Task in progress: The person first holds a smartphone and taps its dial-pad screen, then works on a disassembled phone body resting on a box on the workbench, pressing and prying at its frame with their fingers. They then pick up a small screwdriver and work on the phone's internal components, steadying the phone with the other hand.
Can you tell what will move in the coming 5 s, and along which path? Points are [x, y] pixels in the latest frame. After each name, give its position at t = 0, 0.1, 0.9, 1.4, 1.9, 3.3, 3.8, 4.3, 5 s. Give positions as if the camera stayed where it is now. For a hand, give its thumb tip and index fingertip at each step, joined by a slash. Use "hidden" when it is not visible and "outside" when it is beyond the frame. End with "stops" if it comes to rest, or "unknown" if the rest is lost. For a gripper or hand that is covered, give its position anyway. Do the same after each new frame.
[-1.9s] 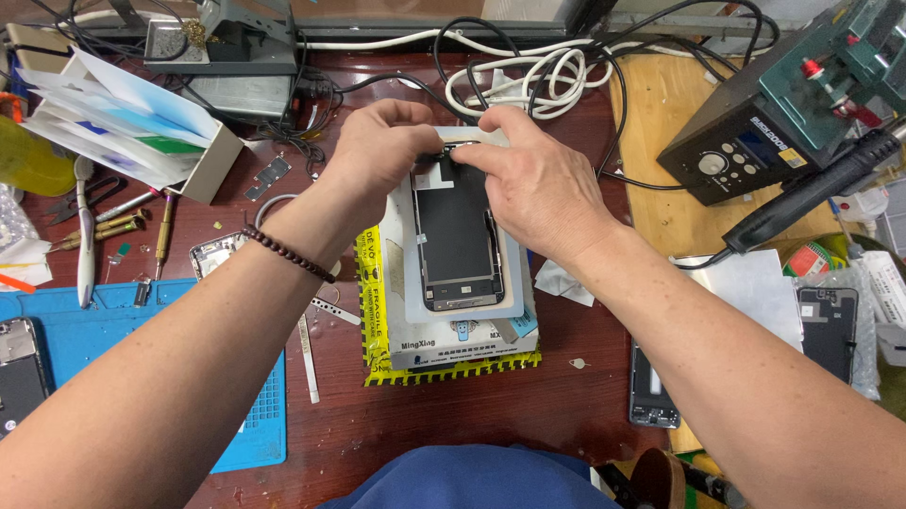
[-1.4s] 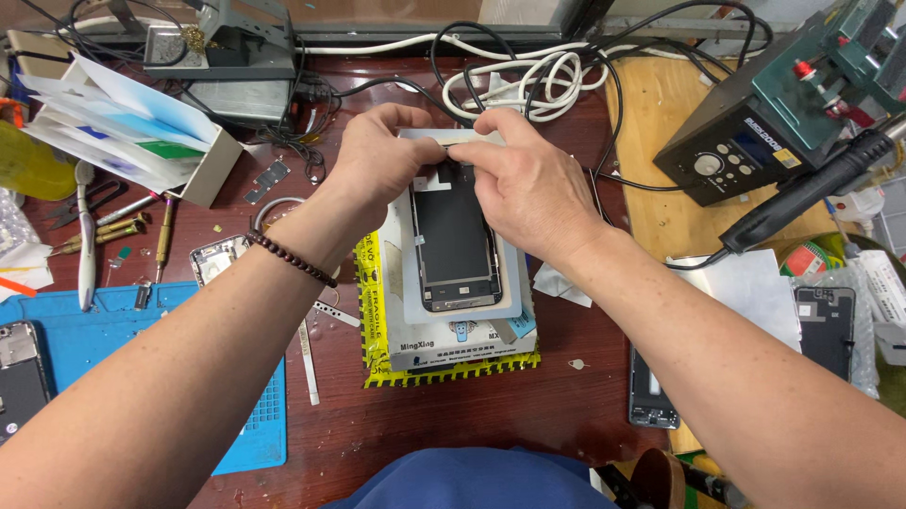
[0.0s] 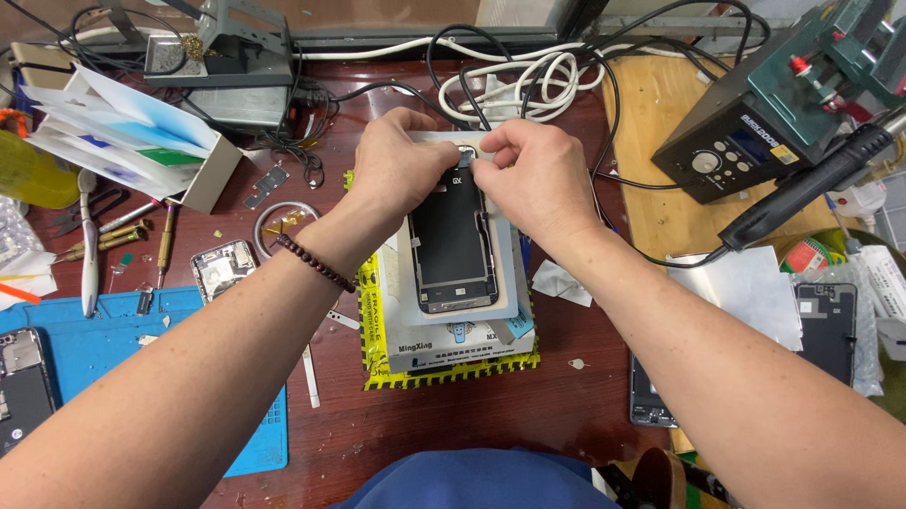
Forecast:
black phone display assembly: [453, 230] [453, 231] [442, 223] [432, 215] [423, 222] [444, 223] stops
tiny metal phone component: hidden hidden hidden hidden hidden [499, 93] [459, 106] [447, 89] [475, 116]
left hand: [451, 155]/[431, 127] [449, 153]/[431, 127] [442, 147]/[419, 119] [426, 139]/[394, 107] [418, 149]/[392, 118] [411, 95]/[402, 72] [442, 106]/[432, 85] [435, 98]/[420, 64] [417, 145]/[406, 116]
right hand: [478, 162]/[487, 146] [479, 164]/[486, 149] [535, 186]/[530, 180] [504, 189]/[502, 179] [485, 155]/[483, 138] [514, 86]/[508, 102] [492, 105]/[478, 110] [464, 90]/[452, 73] [486, 124]/[484, 111]

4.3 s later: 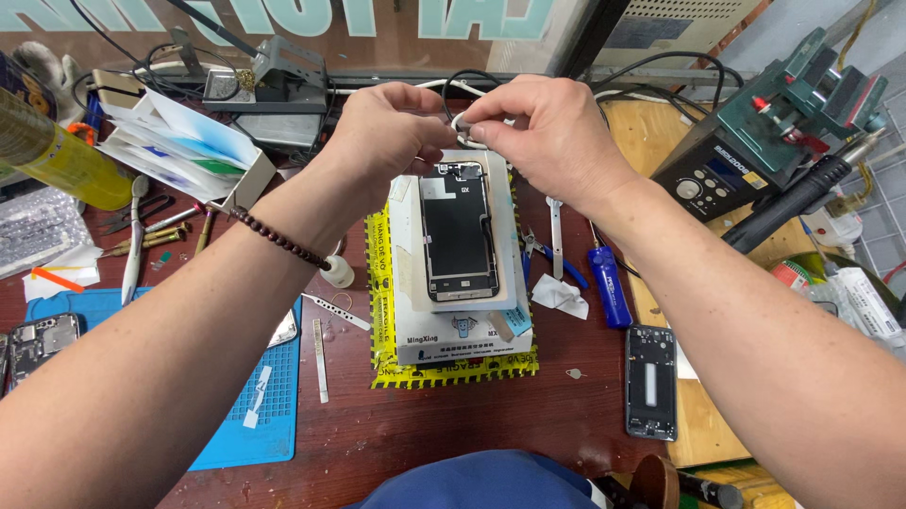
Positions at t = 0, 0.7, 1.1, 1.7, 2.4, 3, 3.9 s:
tiny metal phone component: [462, 127] [484, 152] [452, 169] [459, 158] [449, 163] [448, 177] [452, 179]
left hand: [451, 135]/[439, 107] [433, 176]/[424, 151] [439, 169]/[435, 152] [447, 152]/[450, 133] [441, 156]/[430, 139] [433, 179]/[421, 155] [444, 178]/[422, 150]
right hand: [476, 128]/[466, 113] [493, 159]/[493, 148] [464, 175]/[464, 163] [467, 163]/[463, 156] [460, 168]/[458, 155] [461, 185]/[460, 176] [463, 187]/[458, 175]

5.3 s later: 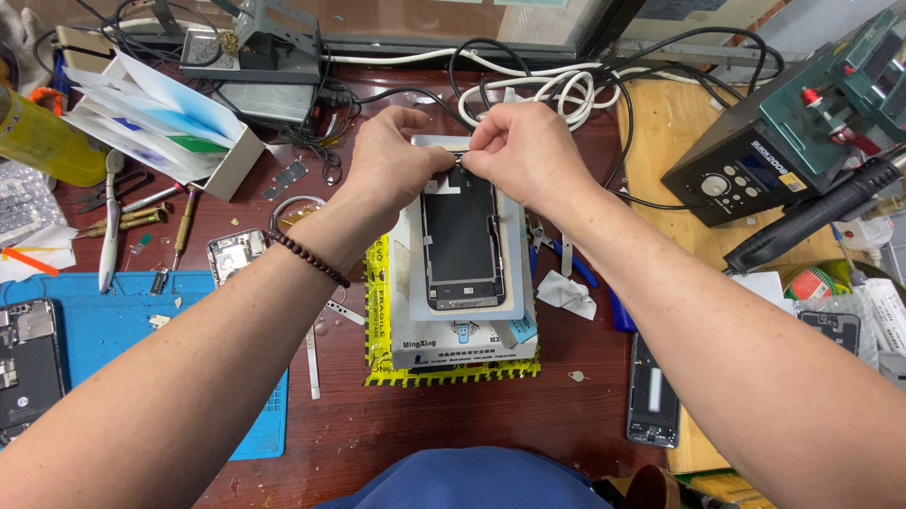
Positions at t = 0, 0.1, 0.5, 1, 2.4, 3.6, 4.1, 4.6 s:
left hand: [448, 161]/[427, 122] [443, 157]/[425, 120] [429, 153]/[420, 135] [451, 155]/[423, 132] [447, 161]/[417, 124] [440, 157]/[411, 127] [448, 156]/[420, 125] [439, 156]/[419, 128]
right hand: [468, 161]/[480, 153] [468, 162]/[482, 152] [469, 162]/[480, 154] [470, 162]/[483, 153] [487, 164]/[471, 156] [462, 164]/[475, 146] stops

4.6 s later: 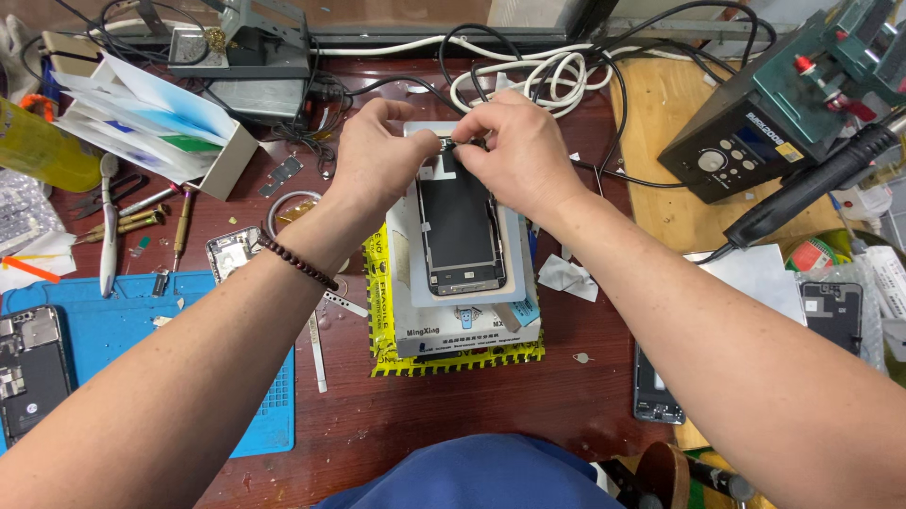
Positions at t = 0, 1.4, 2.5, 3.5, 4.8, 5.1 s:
tiny metal phone component: [447, 144] hidden hidden [458, 139] [455, 139] [463, 127]
left hand: [431, 144]/[409, 117] [440, 154]/[408, 126] [438, 149]/[422, 119] [449, 144]/[441, 134] [444, 141]/[436, 141] [451, 131]/[448, 142]
right hand: [461, 153]/[463, 140] [503, 149]/[477, 139] [510, 130]/[507, 114] [494, 139]/[493, 132] [460, 146]/[457, 140] [469, 137]/[466, 114]

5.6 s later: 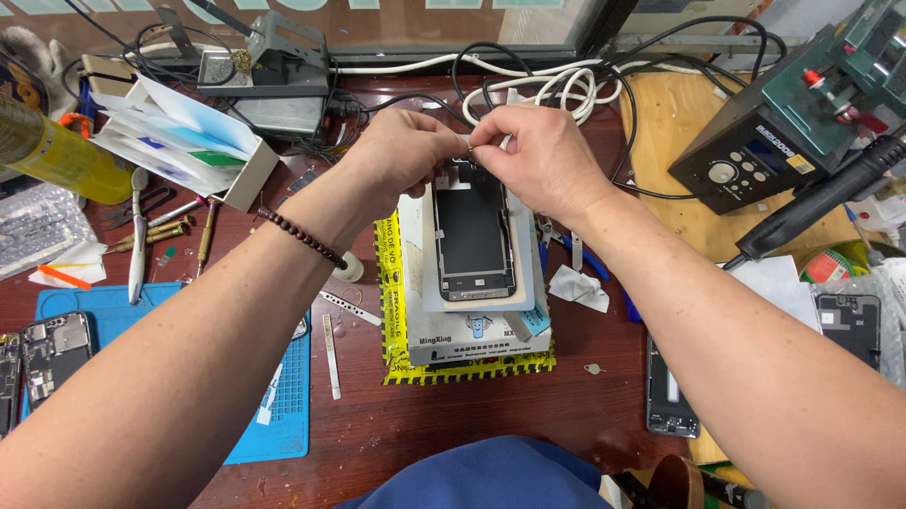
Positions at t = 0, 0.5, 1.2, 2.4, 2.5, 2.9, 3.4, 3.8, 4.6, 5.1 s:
left hand: [462, 145]/[459, 155] [446, 134]/[432, 130] [468, 156]/[435, 128] [463, 155]/[433, 125] [465, 155]/[435, 125] [456, 149]/[434, 126] [462, 159]/[432, 126] stops
right hand: [477, 155]/[476, 142] [480, 165]/[479, 147] [482, 172]/[476, 151] [482, 159]/[485, 153] [485, 159]/[487, 155] [483, 158]/[487, 155] [489, 154]/[489, 148] [482, 157]/[488, 154] [482, 157]/[487, 153] [531, 133]/[535, 135]

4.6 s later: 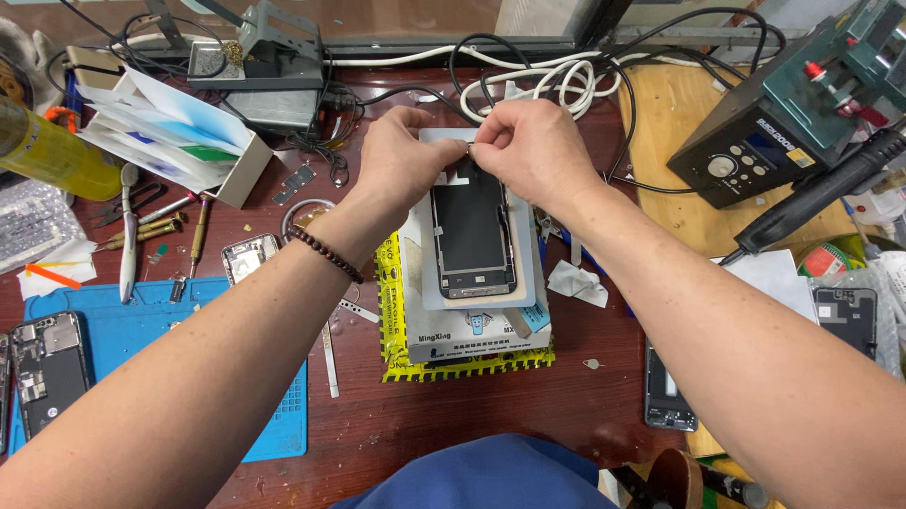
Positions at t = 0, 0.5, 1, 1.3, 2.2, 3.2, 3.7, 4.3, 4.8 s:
left hand: [457, 149]/[426, 122] [456, 151]/[426, 120] [448, 151]/[420, 120] [437, 144]/[412, 115] [305, 170]/[303, 174] [377, 222]/[381, 233] [296, 165]/[301, 209] [308, 175]/[333, 234] [314, 183]/[337, 223]
right hand: [479, 150]/[483, 146] [528, 126]/[532, 128] [568, 149]/[570, 149] [616, 151]/[616, 150] [584, 167]/[583, 165] [561, 111]/[553, 109] [275, 317]/[271, 234] [335, 326]/[316, 292] [357, 323]/[327, 282]

